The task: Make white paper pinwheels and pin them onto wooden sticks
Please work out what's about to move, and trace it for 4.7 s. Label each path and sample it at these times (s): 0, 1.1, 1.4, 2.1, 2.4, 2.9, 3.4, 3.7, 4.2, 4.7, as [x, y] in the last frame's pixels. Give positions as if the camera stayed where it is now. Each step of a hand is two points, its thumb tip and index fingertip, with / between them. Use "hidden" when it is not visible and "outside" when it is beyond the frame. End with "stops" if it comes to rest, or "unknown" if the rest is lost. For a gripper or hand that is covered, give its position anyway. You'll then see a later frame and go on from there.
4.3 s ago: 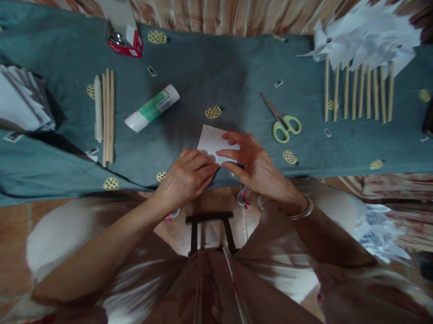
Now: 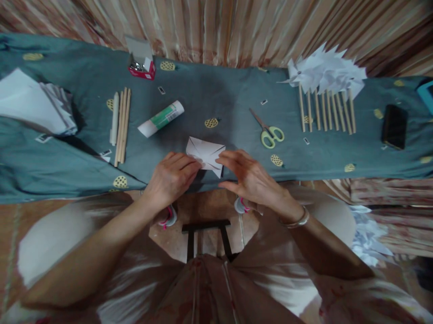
left hand: [198, 169]/[201, 168] [200, 180]/[205, 178] [199, 179]/[208, 173] [201, 178]/[207, 174] stops
right hand: [217, 187]/[214, 164] [210, 168]/[208, 173] [208, 165]/[206, 170] [208, 166]/[207, 167] [207, 166]/[207, 167] [206, 166]/[205, 167] [207, 167]/[202, 166] [209, 167]/[201, 169] [205, 167]/[197, 172] [221, 162]/[208, 162]

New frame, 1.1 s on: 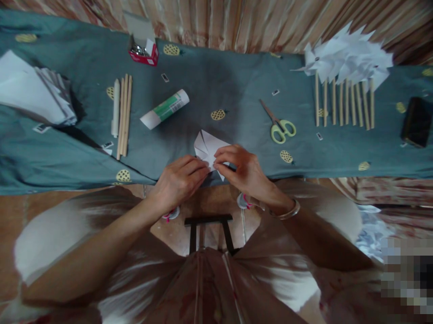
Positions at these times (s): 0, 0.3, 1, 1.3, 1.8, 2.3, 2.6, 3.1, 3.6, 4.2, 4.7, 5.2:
white paper square with diagonal slits: [210, 152] [209, 152] [209, 152] [209, 153] [208, 152] [208, 152] [210, 152] [211, 150] [214, 154] [214, 154] [214, 152] [223, 155]
left hand: [206, 175]/[210, 173] [205, 175]/[214, 169] [206, 173]/[212, 169] [207, 173]/[212, 169] [206, 174]/[211, 171] [206, 174]/[211, 170] [206, 174]/[211, 171] [206, 174]/[211, 171] [206, 171]/[210, 168] [195, 157]/[197, 155] [199, 150]/[206, 150] [212, 156]/[216, 157]
right hand: [216, 163]/[214, 169] [214, 160]/[212, 165] [214, 161]/[213, 162] [213, 161]/[213, 162] [212, 161]/[211, 162] [213, 162]/[208, 161] [215, 162]/[207, 164] [211, 162]/[202, 167] [228, 157]/[214, 157] [230, 154]/[220, 153] [227, 163]/[218, 158] [239, 163]/[229, 160]

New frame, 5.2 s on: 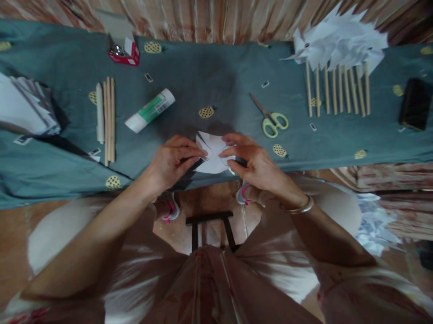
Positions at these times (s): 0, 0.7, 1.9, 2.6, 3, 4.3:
white paper square with diagonal slits: [213, 154] [221, 154] [218, 155] [217, 159] [212, 144] [210, 141]
green and white glue stick: [150, 111] [150, 111] [150, 111] [151, 110] [185, 101] [229, 128]
white glue stick cap: [134, 124] [134, 124] [134, 124] [135, 124] [164, 118] [163, 133]
left hand: [201, 157]/[207, 156] [211, 162]/[218, 162] [206, 158]/[209, 152] [147, 122]/[144, 112] [180, 116]/[176, 106] [205, 163]/[213, 157]
right hand: [230, 161]/[220, 159] [234, 164]/[230, 165] [218, 146]/[220, 148] [219, 149]/[215, 139] [220, 129]/[214, 124] [215, 143]/[225, 140]

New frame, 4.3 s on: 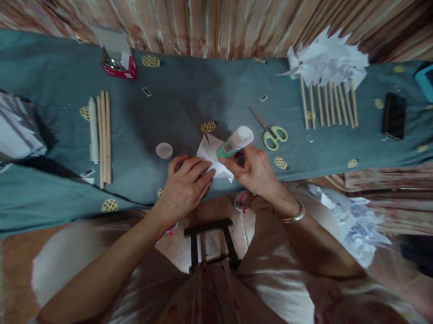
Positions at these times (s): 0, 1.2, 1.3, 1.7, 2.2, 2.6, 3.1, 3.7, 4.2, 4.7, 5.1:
green and white glue stick: [233, 144] [224, 148] [225, 148] [231, 146] [231, 142] [225, 142] [229, 145] [266, 122] [239, 128] [226, 132] [224, 133]
white glue stick cap: [164, 150] [164, 150] [164, 150] [164, 150] [164, 150] [164, 150] [164, 150] [164, 150] [183, 147] [193, 146] [194, 147]
left hand: [210, 180]/[218, 173] [208, 181]/[216, 175] [208, 181]/[216, 175] [208, 181]/[216, 175] [209, 181]/[216, 175] [208, 181]/[215, 174] [209, 181]/[214, 174] [185, 166]/[181, 140] [187, 152]/[187, 135] [205, 153]/[199, 141] [205, 154]/[201, 139]
right hand: [220, 160]/[229, 156] [213, 164]/[221, 160] [215, 165]/[221, 160] [219, 164]/[224, 158] [219, 160]/[223, 153] [213, 159]/[221, 152] [218, 162]/[224, 157] [263, 118]/[249, 127] [245, 121]/[235, 128] [237, 129]/[233, 131] [232, 134]/[231, 135]

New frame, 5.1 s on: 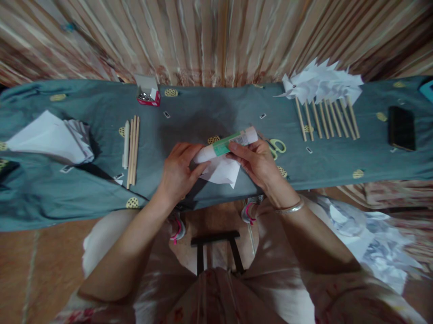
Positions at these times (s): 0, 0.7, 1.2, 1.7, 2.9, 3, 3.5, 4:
green and white glue stick: [225, 145] [205, 144] [186, 148] stops
white glue stick cap: [201, 156] [188, 157] [173, 159] stops
left hand: [210, 161]/[207, 150] [200, 158]/[195, 150] [187, 159]/[180, 147] [217, 191]/[227, 180] [216, 186]/[225, 180] [217, 186]/[224, 179] [217, 185]/[225, 180] [218, 190]/[226, 186]
right hand: [229, 145]/[230, 146] [222, 156]/[222, 149] [230, 186]/[227, 176] [229, 180]/[226, 179] [226, 174]/[225, 177] [225, 174]/[226, 176] [225, 175]/[224, 172] [227, 176]/[225, 180]

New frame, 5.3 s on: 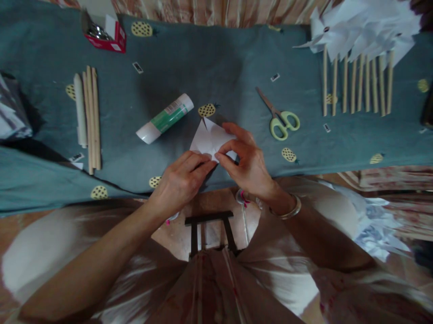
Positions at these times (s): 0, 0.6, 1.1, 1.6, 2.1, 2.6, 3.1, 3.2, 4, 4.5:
white paper square with diagonal slits: [212, 143] [213, 143] [213, 143] [212, 143] [213, 145] [214, 146] [213, 147] [214, 150] [225, 149] [224, 148]
right hand: [218, 155]/[214, 156] [224, 154]/[214, 151] [224, 160]/[211, 159] [221, 159]/[210, 156] [227, 162]/[209, 153] [231, 140]/[224, 124] [217, 138]/[210, 118] [215, 133]/[210, 113] [242, 147]/[244, 130] [240, 164]/[229, 161]

